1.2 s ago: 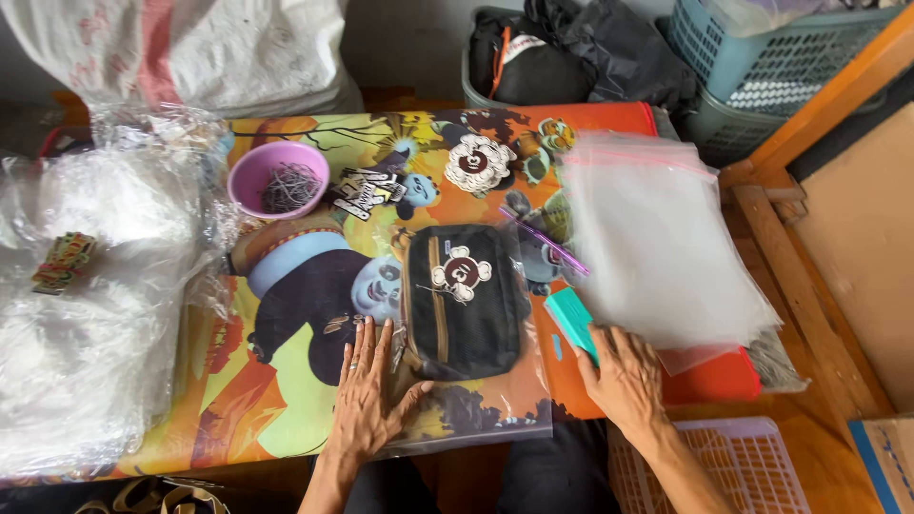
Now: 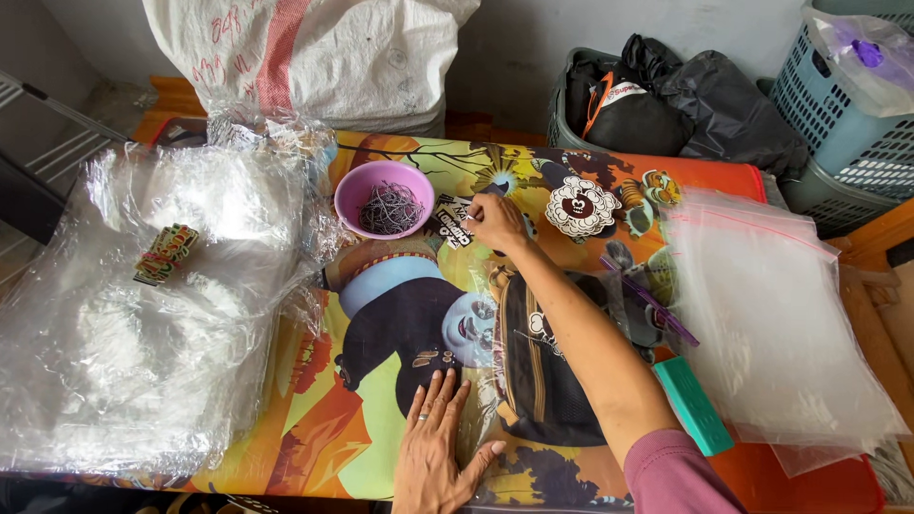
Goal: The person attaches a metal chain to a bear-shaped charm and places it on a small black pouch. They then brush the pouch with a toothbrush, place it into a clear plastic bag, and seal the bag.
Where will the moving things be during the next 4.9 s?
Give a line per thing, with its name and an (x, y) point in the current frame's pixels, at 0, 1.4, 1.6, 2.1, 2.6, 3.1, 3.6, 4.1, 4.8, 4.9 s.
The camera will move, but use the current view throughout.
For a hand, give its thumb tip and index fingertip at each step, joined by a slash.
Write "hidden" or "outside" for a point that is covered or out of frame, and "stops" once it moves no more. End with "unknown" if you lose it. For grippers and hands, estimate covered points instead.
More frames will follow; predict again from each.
white NAWRI sticker: hidden (693, 499) outside outside outside (634, 467) (633, 413) (639, 405) (659, 410) (656, 406)
clear plastic bag containing black pouch: (550, 383) (582, 409) (574, 398) (574, 395) (585, 402) stops
left hand: (502, 441)/(467, 378) outside/(587, 492) (574, 513)/(572, 500) (561, 503)/(563, 509) (579, 495)/(592, 476) (602, 503)/(615, 484) (619, 500)/(633, 494) (614, 505)/(623, 496) (580, 488)/(554, 412) (576, 484)/(548, 409)
right hand: (463, 224)/(470, 218) (627, 462)/(644, 446) (650, 481)/(656, 479) (668, 506)/(664, 492) outside (575, 505)/(574, 476) (561, 414)/(588, 374) (548, 418)/(574, 365) (561, 427)/(593, 377) (563, 435)/(587, 386)

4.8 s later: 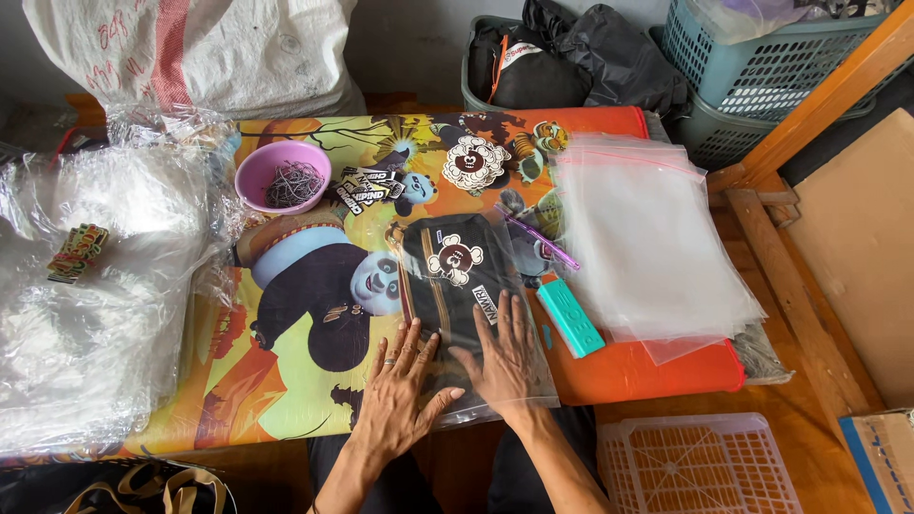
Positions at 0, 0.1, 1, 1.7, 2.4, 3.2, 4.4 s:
clear plastic bag containing black pouch: (467, 317) (467, 318) (464, 312) (454, 319) stops
left hand: (460, 392)/(436, 334) (456, 389)/(433, 333) (436, 380)/(407, 323) (443, 387)/(428, 326) (399, 425)/(406, 409) (378, 421)/(382, 416) (445, 423)/(457, 416)
right hand: (453, 350)/(476, 303) (452, 355)/(473, 312) (468, 479)/(458, 441) (484, 354)/(497, 309) (509, 412)/(507, 394) (542, 397)/(541, 401) (516, 407)/(508, 408)

